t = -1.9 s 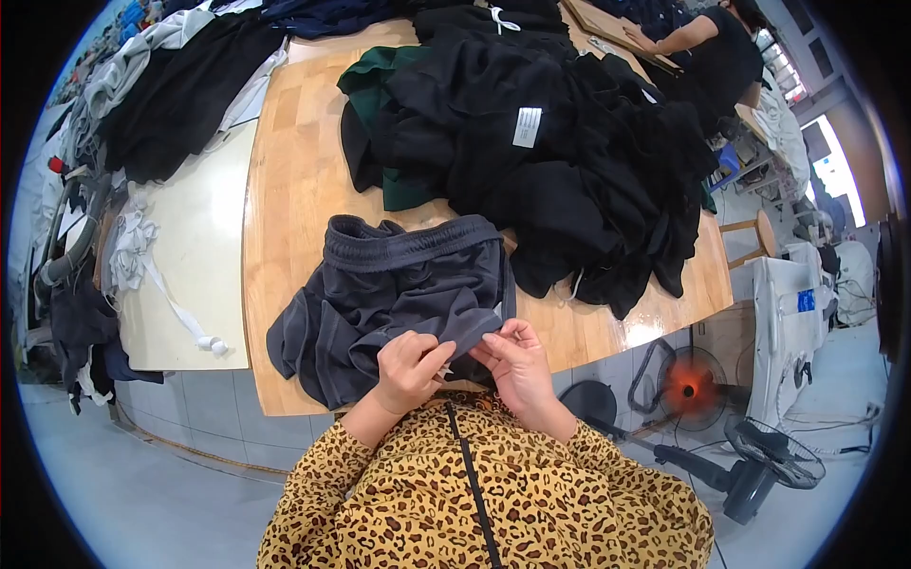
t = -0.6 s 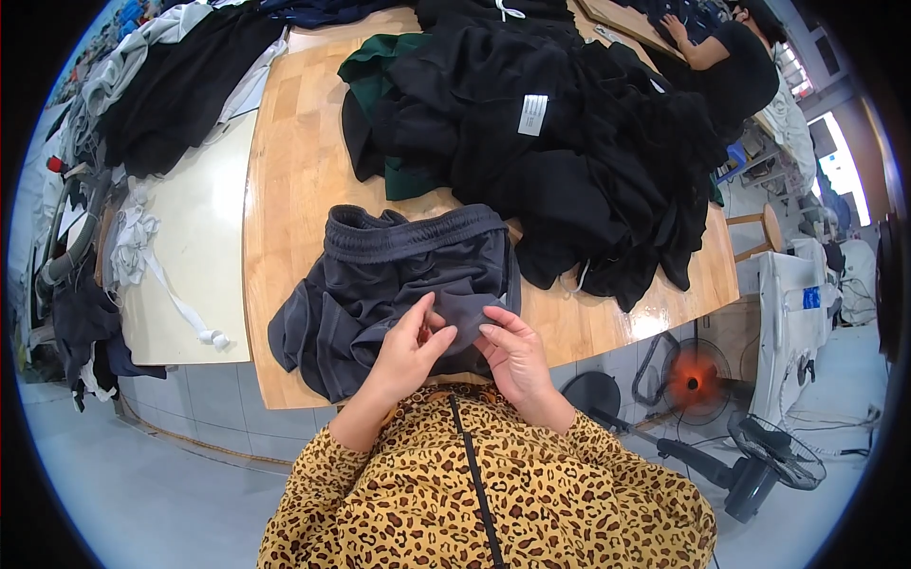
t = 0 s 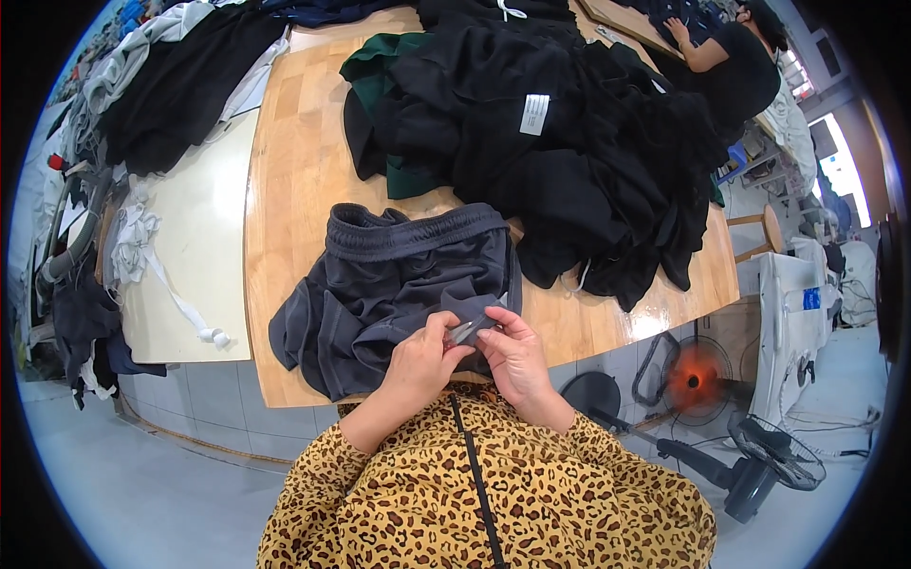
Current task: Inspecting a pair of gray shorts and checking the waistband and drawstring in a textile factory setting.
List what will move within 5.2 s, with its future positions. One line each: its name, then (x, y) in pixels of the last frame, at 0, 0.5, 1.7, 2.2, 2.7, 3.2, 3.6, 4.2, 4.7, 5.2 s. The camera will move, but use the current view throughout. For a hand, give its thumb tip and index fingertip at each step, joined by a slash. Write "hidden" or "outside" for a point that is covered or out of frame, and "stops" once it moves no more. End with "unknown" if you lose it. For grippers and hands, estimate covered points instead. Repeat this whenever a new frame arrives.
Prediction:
gray shorts: (396, 290) (394, 289) (396, 291) (396, 290) (395, 290) (392, 307) (378, 303) (363, 270) stops
small thread snips: (458, 334) (454, 331) (411, 383) (347, 378) (290, 370) (242, 362) (224, 353) (237, 336) (312, 359) (307, 365)
left hand: (468, 348)/(450, 322) (464, 344)/(444, 320) (413, 359)/(416, 357) (409, 355)/(406, 356) (383, 343)/(384, 340) (254, 351)/(252, 345) (239, 336)/(236, 329) (249, 320)/(246, 316) (330, 345)/(313, 327) (329, 359)/(327, 349)
right hand: (484, 330)/(486, 307) (486, 329)/(490, 304) (518, 317)/(535, 287) (512, 321)/(536, 290) (501, 326)/(513, 293) (516, 277)/(515, 272) (482, 234)/(484, 210) (455, 194)/(450, 152) (419, 329)/(417, 312) (397, 309)/(389, 303)

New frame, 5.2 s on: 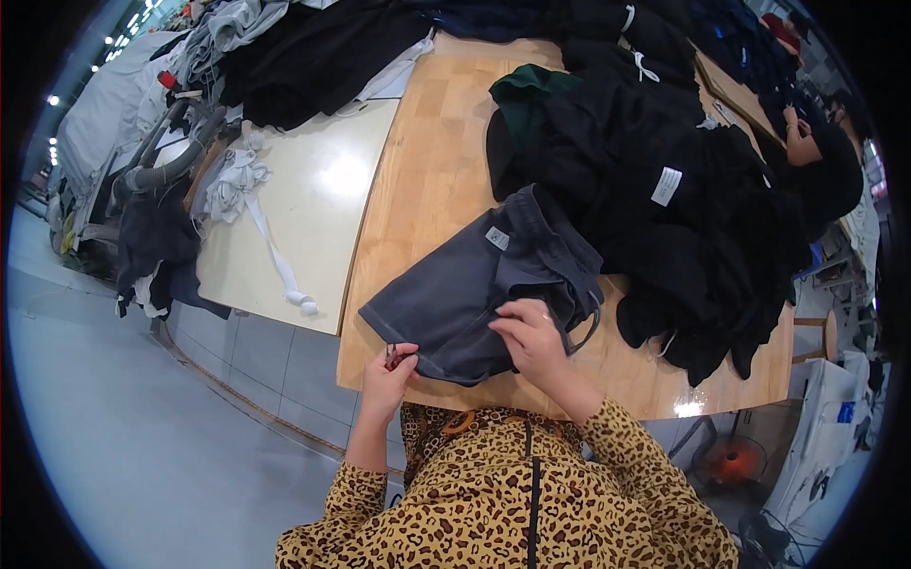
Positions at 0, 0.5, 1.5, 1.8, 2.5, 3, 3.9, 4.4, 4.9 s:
small thread snips: (391, 357) (387, 355) (389, 354) (392, 348) (471, 326) (447, 315) (355, 344) (365, 344) (305, 322)
left hand: (415, 357)/(416, 348) (411, 355)/(413, 348) (410, 352)/(412, 347) (410, 351)/(401, 330) (472, 337)/(462, 318) (450, 331)/(438, 305) (376, 337)/(375, 336) (384, 334)/(376, 334) (321, 314)/(319, 315)
right hand: (503, 331)/(498, 323) (490, 317)/(488, 315) (493, 324)/(492, 320) (497, 318)/(497, 314) (495, 311)/(496, 309) (521, 332)/(526, 333) (461, 451)/(467, 452) (538, 329)/(553, 303) (570, 309)/(571, 273)

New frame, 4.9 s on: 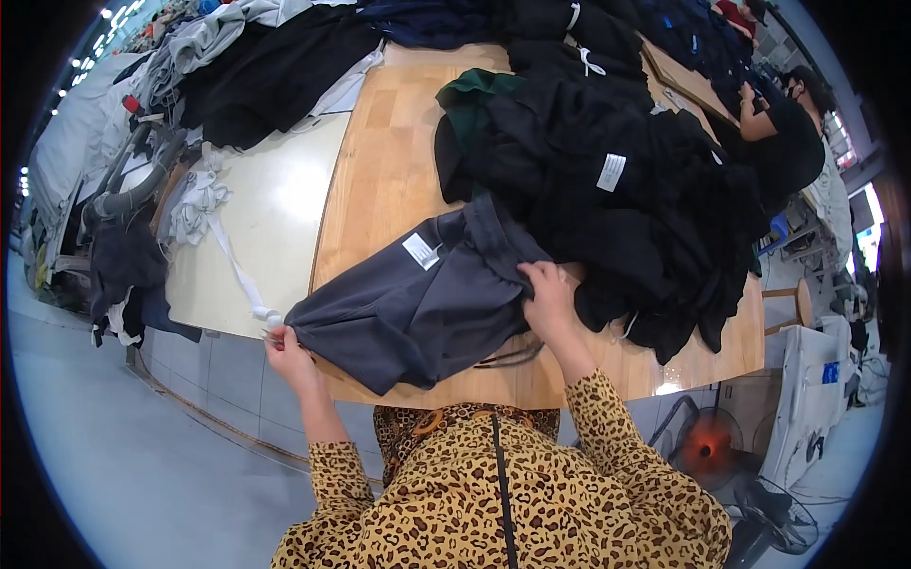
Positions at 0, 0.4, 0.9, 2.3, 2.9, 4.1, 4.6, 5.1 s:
gray shorts: (427, 302) (426, 305) (436, 317) (438, 324) (440, 321) (443, 302) (457, 299) (492, 355)
small thread snips: (272, 337) (373, 334) (346, 364) (320, 360) (356, 312) hidden hidden (510, 322)
left hand: (286, 328)/(284, 329) (393, 336)/(370, 321) (364, 366)/(358, 347) (337, 364)/(335, 353) (365, 299)/(356, 271) (468, 336)/(469, 323) (463, 335)/(478, 325) (517, 339)/(540, 303)
right hand: (526, 300)/(524, 265) (496, 249)/(512, 239) (549, 314)/(543, 310) (555, 360)/(553, 339) (521, 317)/(523, 314) (481, 407)/(479, 389) (530, 378)/(527, 351) (589, 328)/(611, 313)

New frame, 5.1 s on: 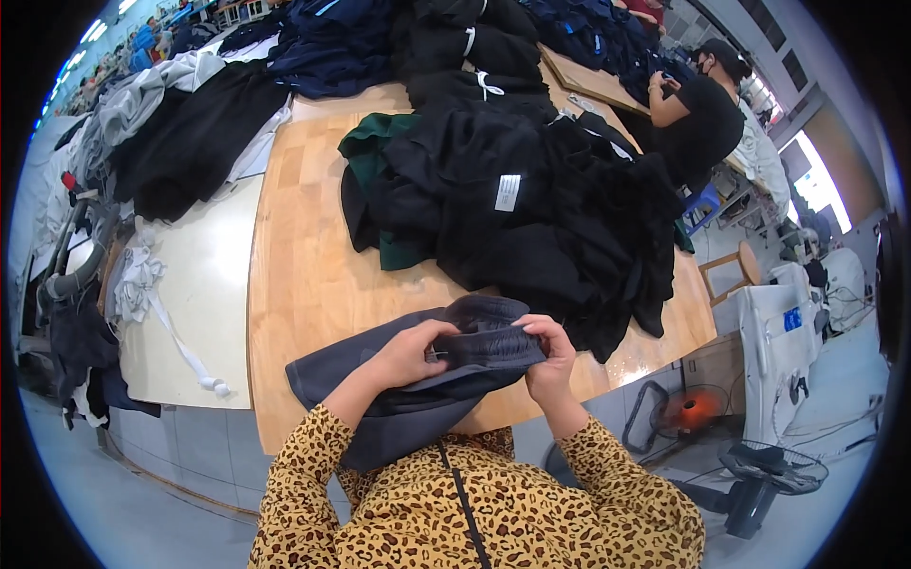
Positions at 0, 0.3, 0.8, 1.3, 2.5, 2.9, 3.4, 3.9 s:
gray shorts: (423, 390) (428, 369) (421, 384) (415, 386) (384, 375) (402, 383) stops
small thread snips: (436, 356) (406, 358) (355, 361) (356, 360) hidden hidden hidden hidden
left hand: (446, 371)/(461, 333) (404, 339)/(405, 330) (385, 380)/(386, 359) (377, 367)/(380, 360) (339, 333)/(346, 320) (335, 346)/(332, 334) (371, 385)/(376, 360) (369, 384)/(380, 372)
right hand: (511, 347)/(527, 329) (534, 317)/(520, 300) (523, 331)/(506, 339) (503, 360)/(492, 350) (422, 347)/(413, 318) (479, 329)/(477, 328) (486, 364)/(482, 347) (420, 336)/(417, 349)

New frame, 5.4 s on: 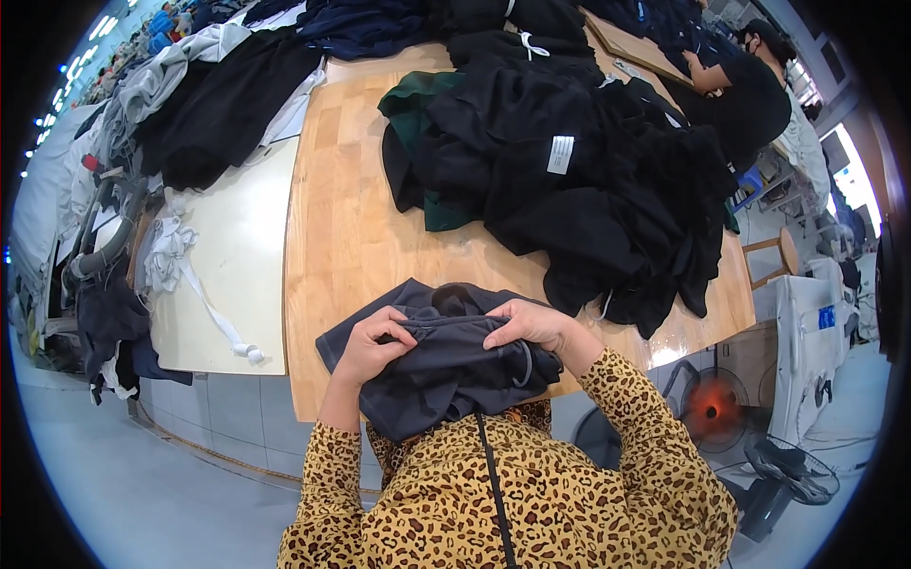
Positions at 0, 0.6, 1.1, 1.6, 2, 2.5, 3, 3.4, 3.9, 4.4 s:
gray shorts: (440, 356) (446, 356) (449, 360) (454, 361) (454, 362) (454, 364) (451, 357) (454, 359) (441, 334) (437, 329)
left hand: (409, 349)/(410, 342) (457, 347)/(456, 335) (467, 344)/(467, 342) (470, 338)/(466, 341) (468, 335)/(468, 339) (466, 327)/(465, 335) (485, 334)/(479, 331) (467, 322)/(462, 304) (485, 367)/(463, 297) (488, 361)/(465, 301)
right hand: (484, 339)/(473, 338) (473, 354)/(478, 349) (475, 357)/(480, 349) (472, 357)/(481, 348) (476, 354)/(478, 344) (476, 354)/(479, 347) (478, 353)/(473, 345) (477, 350)/(479, 341) (488, 337)/(493, 326) (493, 336)/(497, 323)

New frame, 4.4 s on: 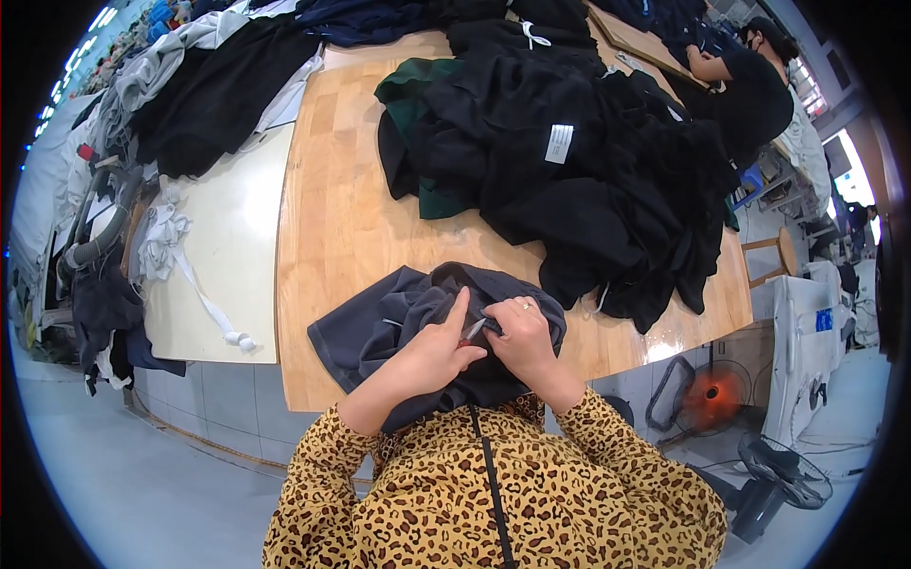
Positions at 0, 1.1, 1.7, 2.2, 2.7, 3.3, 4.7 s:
gray shorts: (430, 319) (431, 329) (438, 349) (440, 346) (440, 353) (439, 356) (434, 347)
small thread snips: (471, 333) hidden hidden hidden (455, 316) (470, 320) hidden
left hand: (481, 353)/(459, 291) (482, 321)/(481, 313) (474, 312)/(469, 314) (477, 305)/(470, 306) (462, 333)/(453, 306) (473, 334)/(461, 309) (418, 316)/(415, 306)
right hand: (487, 328)/(491, 314) (479, 332)/(478, 325) (470, 340)/(469, 327) (483, 315)/(482, 306) (488, 303)/(488, 304) (487, 308)/(486, 309) (528, 304)/(519, 313)

